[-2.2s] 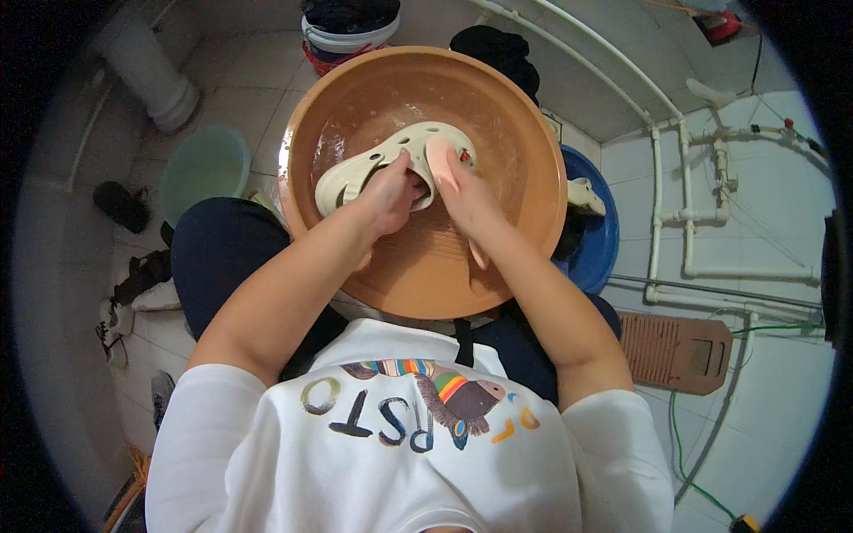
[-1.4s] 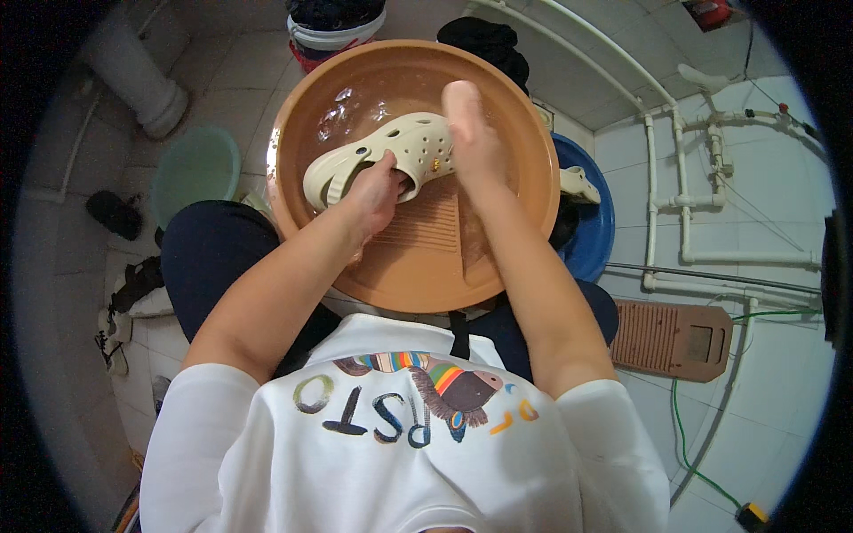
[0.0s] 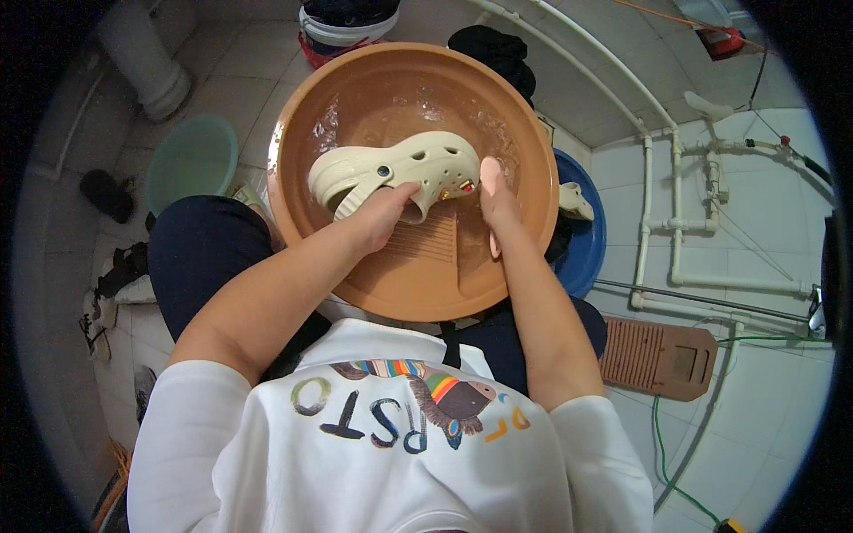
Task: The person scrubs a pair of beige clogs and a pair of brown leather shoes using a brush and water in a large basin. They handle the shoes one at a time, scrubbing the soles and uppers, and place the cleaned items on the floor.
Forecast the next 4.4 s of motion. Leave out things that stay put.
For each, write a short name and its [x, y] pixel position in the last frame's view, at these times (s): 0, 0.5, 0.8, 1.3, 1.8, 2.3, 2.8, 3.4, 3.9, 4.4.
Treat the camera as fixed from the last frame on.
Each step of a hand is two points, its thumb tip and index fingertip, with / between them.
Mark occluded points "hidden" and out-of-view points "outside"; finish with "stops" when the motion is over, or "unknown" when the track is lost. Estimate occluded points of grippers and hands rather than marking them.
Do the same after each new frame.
beige clog: [395, 169] [389, 173] [392, 172] [395, 171] [383, 169] [389, 168] [389, 156] [392, 159] [417, 182] [412, 188]
pink scrub brush: [490, 189] [434, 153] [460, 146] [485, 193] [408, 168] [465, 154] [491, 170] [438, 163] [483, 190] [485, 167]
left hand: [415, 182]/[424, 190] [415, 186]/[423, 197] [421, 187]/[428, 201] [417, 188]/[418, 204] [416, 186]/[422, 201] [417, 178]/[423, 185] [407, 158]/[415, 163] [398, 158]/[417, 165] [419, 157]/[423, 174] [424, 167]/[422, 160]
right hand: [480, 187]/[499, 172] [441, 163]/[452, 143] [437, 156]/[450, 140] [481, 192]/[491, 174] [419, 179]/[432, 148] [456, 172]/[472, 142] [479, 170]/[490, 156] [433, 172]/[445, 145] [475, 199]/[493, 184] [471, 178]/[484, 162]

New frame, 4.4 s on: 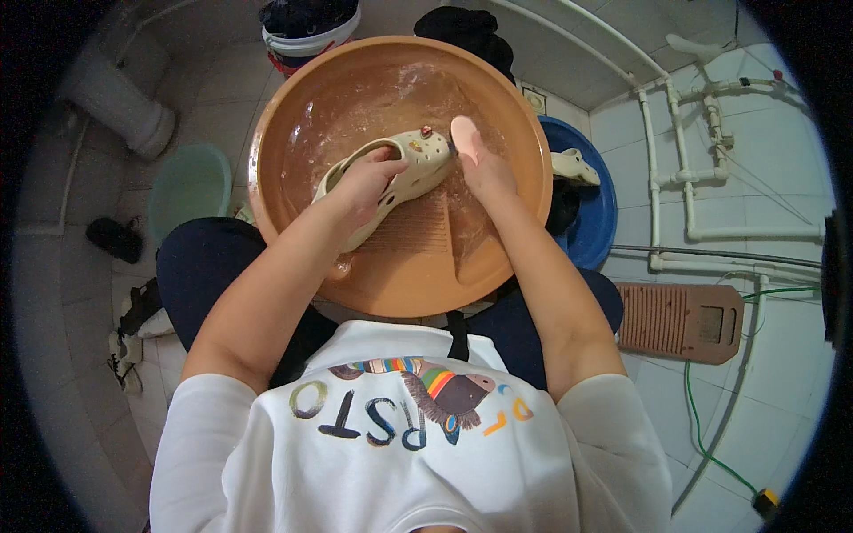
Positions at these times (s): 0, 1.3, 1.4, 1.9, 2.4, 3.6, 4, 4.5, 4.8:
beige clog: [393, 179] [367, 182] [365, 183] [363, 166] [367, 130] [620, 124] [625, 249] [625, 249] hidden
pink scrub brush: [468, 144] [394, 140] [378, 163] [463, 166] [479, 135] [564, 200] [602, 228] [602, 193] [504, 147]
left hand: [400, 155]/[400, 148] [366, 143]/[382, 148] [360, 140]/[378, 145] [351, 132]/[369, 137] [328, 111]/[355, 107] [379, 138]/[392, 142] [385, 152]/[390, 154] [384, 158]/[387, 162] [375, 149]/[369, 130]
right hand: [454, 157]/[467, 139] [389, 165]/[396, 137] [381, 175]/[386, 145] [462, 172]/[474, 151] [458, 139]/[475, 123] [580, 145]/[558, 148] [612, 204]/[614, 219] [594, 192]/[593, 187] [514, 177]/[523, 140]

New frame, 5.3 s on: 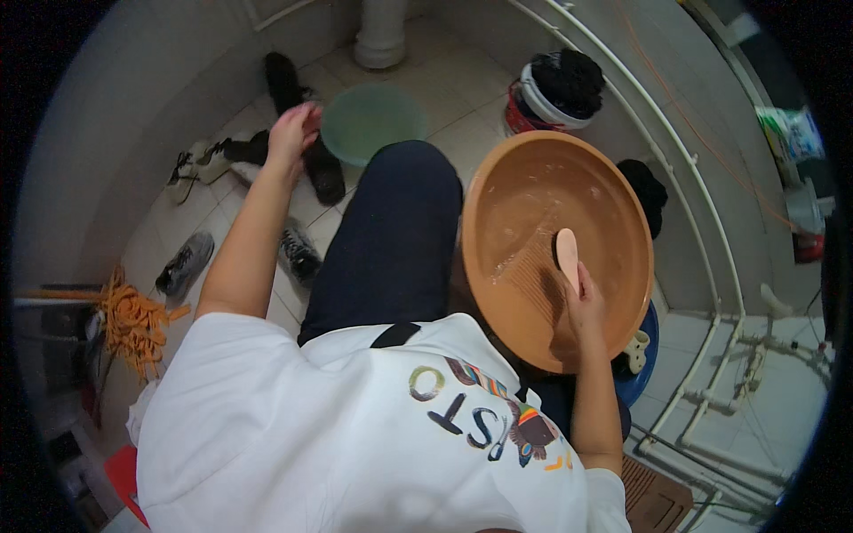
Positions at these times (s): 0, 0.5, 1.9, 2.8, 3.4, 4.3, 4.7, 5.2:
pink scrub brush: [569, 261] [554, 236] [565, 231] [552, 199] [557, 203] [550, 208] [553, 208] [561, 226]
brown leather sandal: [324, 171] [324, 171] [324, 171] [324, 171] [324, 171] [324, 171] [324, 171] [335, 187]
white sneaker with black laces: [248, 173] [248, 173] [254, 182] [243, 196] [239, 246] [246, 263] stops
left hand: [304, 109]/[314, 109] [314, 274]/[309, 274] [284, 206]/[278, 189] [283, 228]/[283, 214] [272, 265]/[268, 273] [283, 277]/[278, 281] [316, 195]/[311, 185] [326, 197]/[326, 191]
right hand: [569, 284]/[581, 262] [554, 257]/[563, 239] [563, 250]/[573, 238] [551, 214]/[555, 207] [554, 223]/[556, 217] [548, 223]/[546, 220] [547, 227]/[550, 224] [558, 243]/[559, 238]

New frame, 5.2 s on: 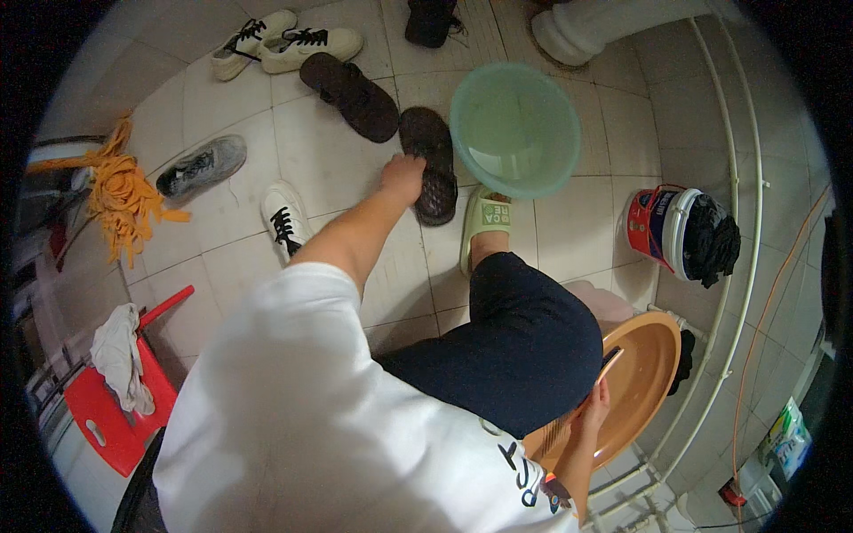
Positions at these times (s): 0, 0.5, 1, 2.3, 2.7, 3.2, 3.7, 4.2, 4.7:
pink scrub brush: [608, 366] [597, 373] [601, 418] [587, 410] [575, 413] [589, 403] [593, 410] [596, 401] [591, 400]
brown leather sandal: [429, 165] [387, 195] [670, 232] [563, 419] [553, 415] [555, 416] [564, 419] [555, 415] [553, 412]
left hand: [415, 177]/[417, 165] [382, 194]/[376, 177] [665, 251]/[714, 211] [548, 435]/[571, 412] [544, 428]/[570, 409] [546, 428]/[569, 409] [546, 444]/[579, 416] [536, 428]/[569, 409] [535, 423]/[568, 407]
right hand: [596, 381]/[598, 372] [591, 383]/[593, 374] [593, 427]/[597, 416] [580, 411]/[582, 406] [566, 429]/[576, 417] [580, 416]/[586, 405] [583, 421]/[586, 412] [593, 416]/[595, 404] [586, 412]/[589, 400]

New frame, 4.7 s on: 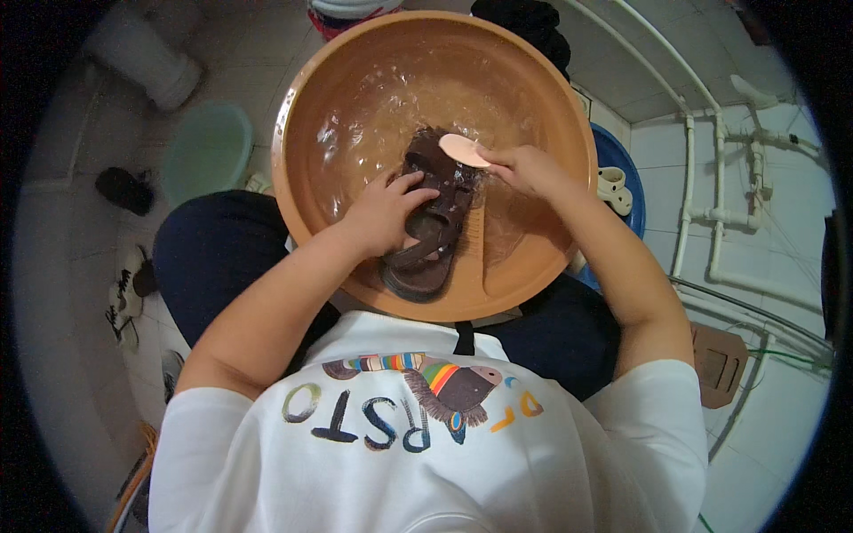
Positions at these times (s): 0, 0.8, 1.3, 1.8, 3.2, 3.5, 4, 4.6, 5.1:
pink scrub brush: [471, 153] [483, 129] [491, 120] [517, 129] [516, 141] [445, 132] [501, 115] [417, 163] [447, 122]
brown leather sandal: [431, 216] [420, 194] [428, 154] [433, 159] [433, 157] [425, 160] [437, 151] [442, 136] [433, 150]
left hand: [423, 247]/[432, 194] [400, 210]/[386, 193] [400, 180]/[402, 134] [431, 217]/[412, 157] [395, 194]/[413, 161] [393, 188]/[407, 154] [414, 194]/[413, 148] [417, 184]/[416, 148] [410, 179]/[411, 143]
right hand: [483, 167]/[472, 156] [489, 149]/[489, 134] [499, 138]/[504, 127] [515, 147]/[520, 134] [516, 152]/[519, 143] [458, 159]/[461, 132] [505, 129]/[513, 116] [443, 184]/[448, 158] [458, 147]/[463, 125]

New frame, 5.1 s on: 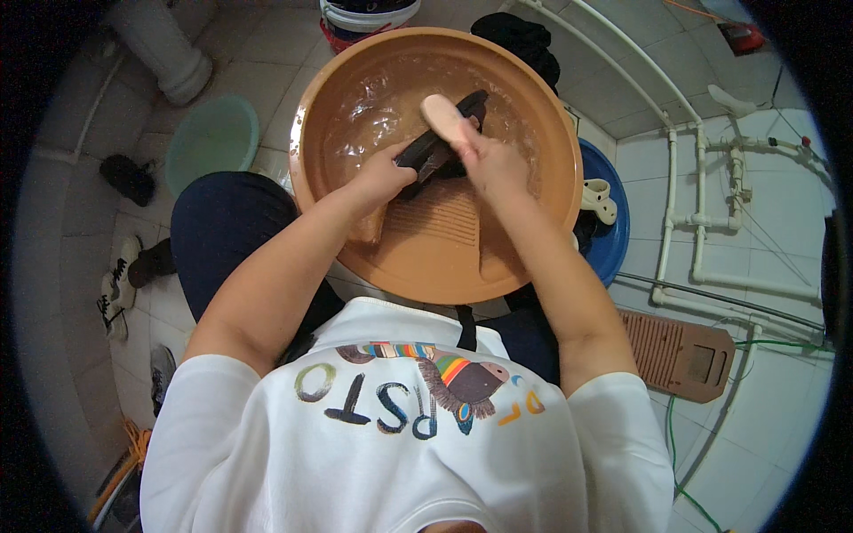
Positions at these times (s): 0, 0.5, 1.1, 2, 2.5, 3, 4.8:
pink scrub brush: [449, 125] [514, 159] [472, 120] [495, 134] [420, 151] [469, 116] [492, 146]
left hand: [413, 175]/[414, 145] [415, 174]/[416, 148] [420, 171]/[421, 146] [427, 179]/[424, 138] [411, 173]/[411, 141] [406, 184]/[417, 149] [398, 163]/[401, 166]
right hand: [458, 148]/[463, 129] [511, 169]/[523, 158] [481, 141]/[485, 121] [493, 157]/[500, 137] [440, 175]/[437, 152] [474, 130]/[478, 112] [493, 162]/[494, 154]

